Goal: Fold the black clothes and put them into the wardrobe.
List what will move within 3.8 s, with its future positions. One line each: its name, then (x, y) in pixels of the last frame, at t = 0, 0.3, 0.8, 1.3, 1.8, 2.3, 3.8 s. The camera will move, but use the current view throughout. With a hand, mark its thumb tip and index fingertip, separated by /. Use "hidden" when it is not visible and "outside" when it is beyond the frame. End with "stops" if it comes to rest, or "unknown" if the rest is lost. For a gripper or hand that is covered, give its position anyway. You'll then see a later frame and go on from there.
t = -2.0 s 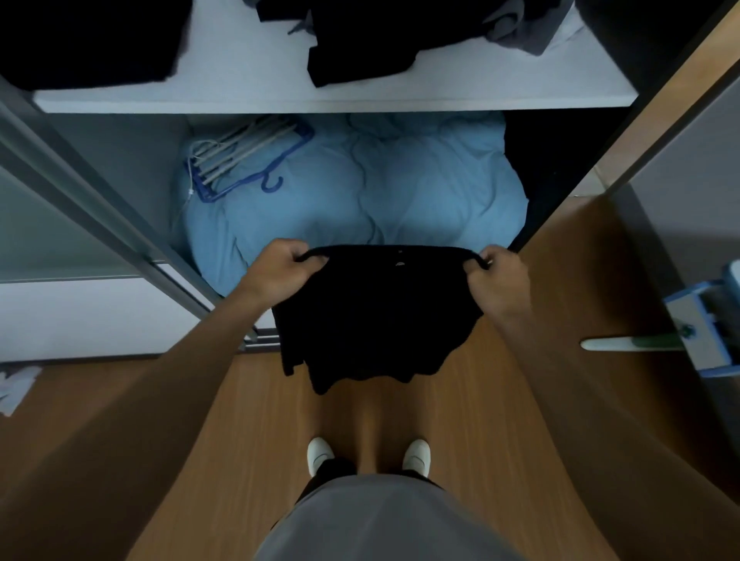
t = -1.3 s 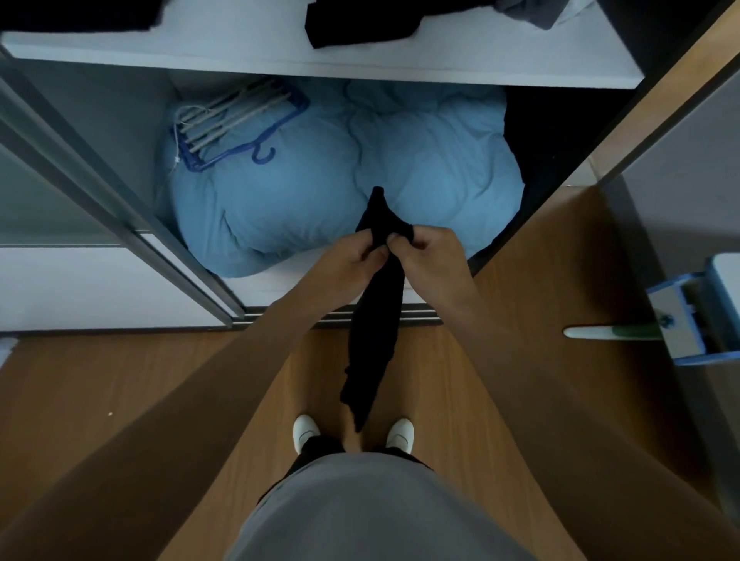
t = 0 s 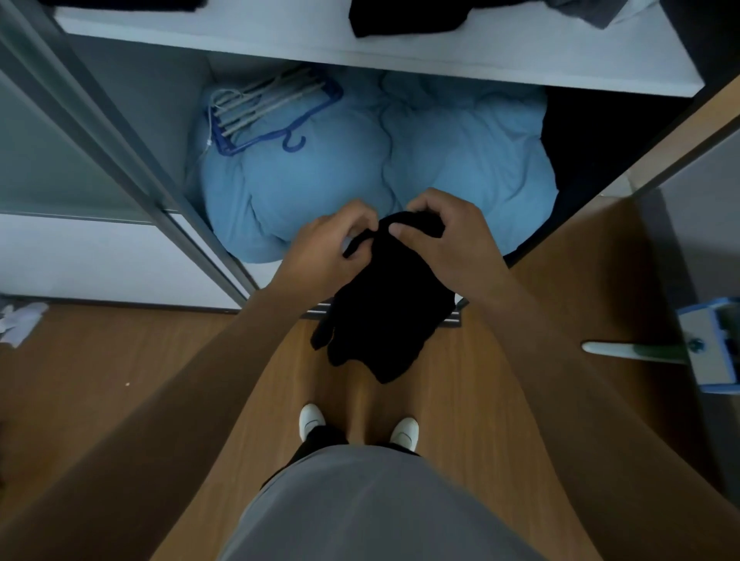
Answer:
plain black garment: (387, 298) (400, 294) (400, 284) (370, 281) (344, 270) (340, 293) (371, 305)
left hand: (368, 241)/(371, 230) (376, 255)/(379, 251) (367, 296)/(360, 291) (297, 305)/(296, 306) (217, 242)/(225, 246) (254, 225)/(252, 230) (327, 308)/(334, 308)
right hand: (392, 224)/(405, 226) (392, 225)/(404, 220) (402, 206)/(414, 203) (402, 180)/(399, 176) (419, 205)/(389, 199) (364, 307)/(372, 298) (390, 256)/(351, 259)

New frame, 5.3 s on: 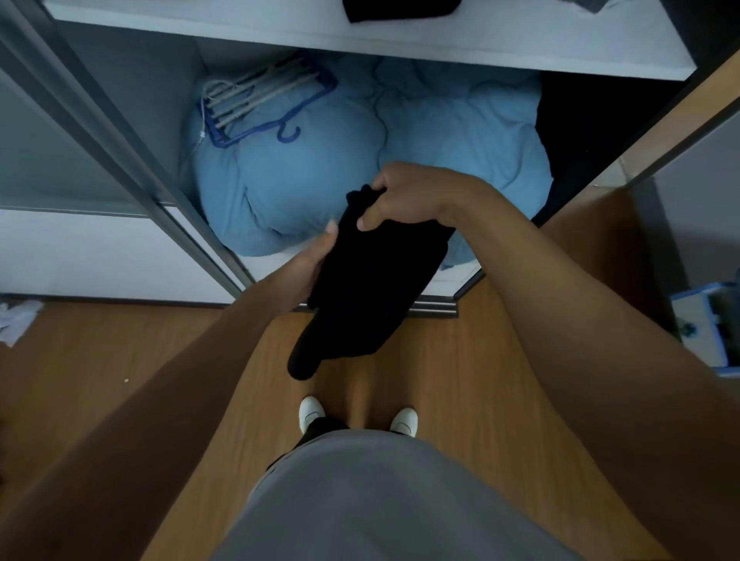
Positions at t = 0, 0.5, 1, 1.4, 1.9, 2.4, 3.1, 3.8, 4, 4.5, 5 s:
plain black garment: (370, 283) (379, 289) (382, 273) (381, 263) (373, 256) (367, 246) (378, 254) (343, 256) (343, 255) (384, 291) (361, 272)
left hand: (337, 223)/(367, 231) (373, 212)/(384, 226) (368, 191)/(369, 219) (365, 181)/(373, 199) (341, 181)/(347, 203) (328, 165)/(337, 188) (328, 158)/(347, 178) (327, 184)/(352, 206) (316, 172)/(347, 198) (356, 245)/(371, 241) (323, 220)/(321, 231)
right hand: (355, 227)/(368, 219) (401, 235)/(394, 267) (409, 251)/(395, 262) (456, 226)/(421, 237) (432, 243)/(427, 240) (445, 231)/(440, 215) (444, 224)/(419, 224) (378, 224)/(365, 224) (361, 240)/(361, 238) (385, 227)/(388, 239) (434, 240)/(432, 241)

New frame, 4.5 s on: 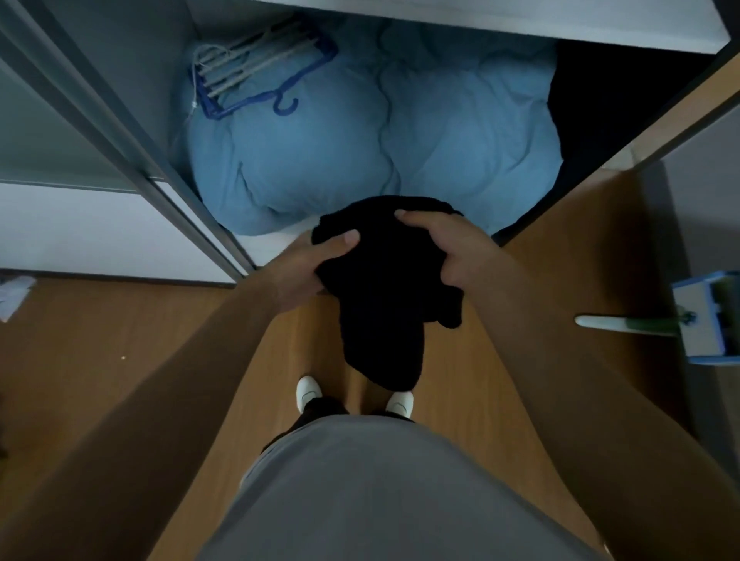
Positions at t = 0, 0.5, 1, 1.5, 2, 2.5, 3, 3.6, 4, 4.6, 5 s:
plain black garment: (385, 278) (362, 256) (358, 273) (370, 270) (386, 254) (347, 265) (350, 290) (254, 242) (213, 3) outside outside
left hand: (356, 229)/(372, 225) (321, 201)/(320, 212) (344, 218)/(346, 203) (339, 238)/(333, 230) (325, 196)/(322, 204) (303, 187)/(320, 206) (303, 257)/(286, 223) (181, 226)/(209, 163) outside outside outside
right hand: (388, 210)/(391, 222) (438, 225)/(436, 225) (390, 261)/(415, 260) (402, 238)/(413, 239) (416, 211)/(424, 230) (392, 236)/(390, 228) (394, 248)/(397, 255) (344, 229)/(328, 219) outside outside outside

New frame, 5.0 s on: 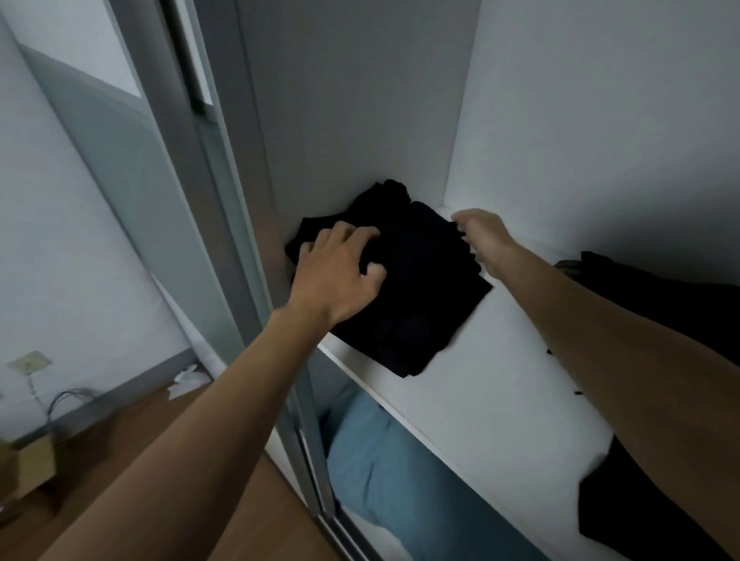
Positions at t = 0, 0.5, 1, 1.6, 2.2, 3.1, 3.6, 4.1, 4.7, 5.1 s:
black shirt with white logo: (671, 359) (671, 359) (671, 359) (723, 439) outside outside outside outside outside outside
left hand: (376, 267)/(373, 240) (502, 260)/(509, 258) (644, 337)/(625, 332) (596, 347)/(619, 372) outside outside outside outside outside outside
right hand: (458, 224)/(448, 228) (594, 227)/(582, 230) outside outside outside unknown

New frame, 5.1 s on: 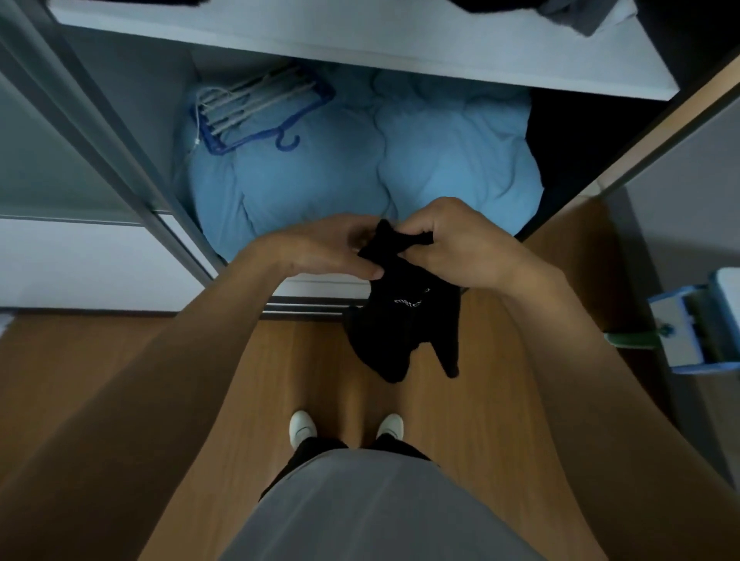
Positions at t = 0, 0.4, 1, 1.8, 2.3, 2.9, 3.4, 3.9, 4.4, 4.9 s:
black shirt with white logo: (402, 303) (389, 314) (375, 303) (410, 286) (387, 306) (381, 280) (371, 305) (371, 330) (373, 297) (347, 298)
left hand: (378, 274)/(398, 248) (379, 271)/(373, 262) (341, 273)/(328, 277) (347, 311)/(336, 317) (383, 244)/(365, 269) (378, 259)/(366, 270) (370, 255)/(358, 265) (337, 287)/(340, 277) (328, 294)/(324, 286) (248, 270)/(267, 273)
right hand: (405, 248)/(391, 256) (413, 271)/(435, 282) (412, 240)/(400, 234) (464, 207)/(469, 241) (419, 249)/(425, 259) (399, 248)/(384, 250) (401, 253)/(386, 238) (354, 250)/(362, 254) (351, 229)/(356, 237) (388, 227)/(388, 234)

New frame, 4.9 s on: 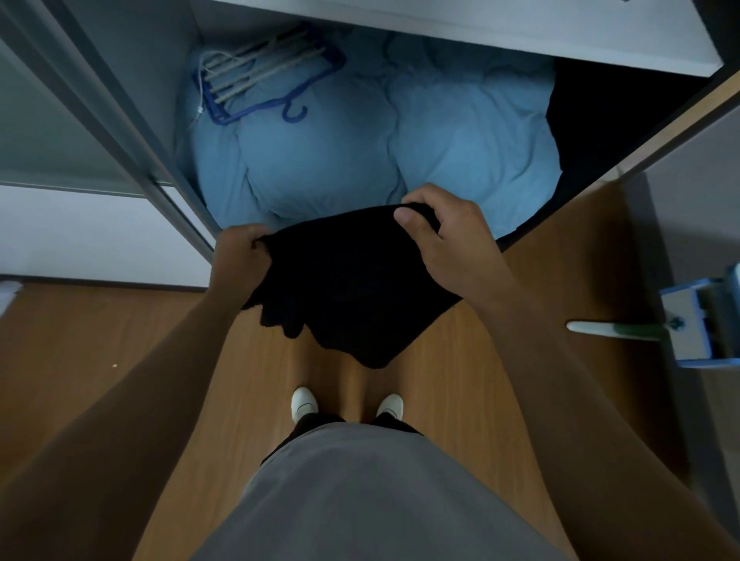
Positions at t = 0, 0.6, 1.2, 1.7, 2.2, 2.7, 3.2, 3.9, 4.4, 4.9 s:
black shirt with white logo: (353, 281) (340, 271) (355, 296) (378, 320) (378, 297) (367, 265) (379, 264) (361, 304) (399, 298) (376, 301)
left hand: (251, 248)/(271, 251) (264, 241)/(289, 231) (280, 234)/(289, 252) (334, 250)/(337, 244) (350, 249)/(364, 260) (359, 213)/(361, 225) (356, 202)/(362, 213) (357, 204)/(358, 225) (365, 258)/(373, 249) (343, 259)/(356, 263)
right hand: (399, 207)/(398, 215) (412, 229)/(388, 228) (355, 264)/(360, 278) (353, 264)/(332, 251) (362, 239)/(349, 224) (417, 231)/(396, 246) (450, 230)/(429, 231) (370, 281)/(370, 254) (446, 207)/(415, 222) (418, 246)/(404, 248)

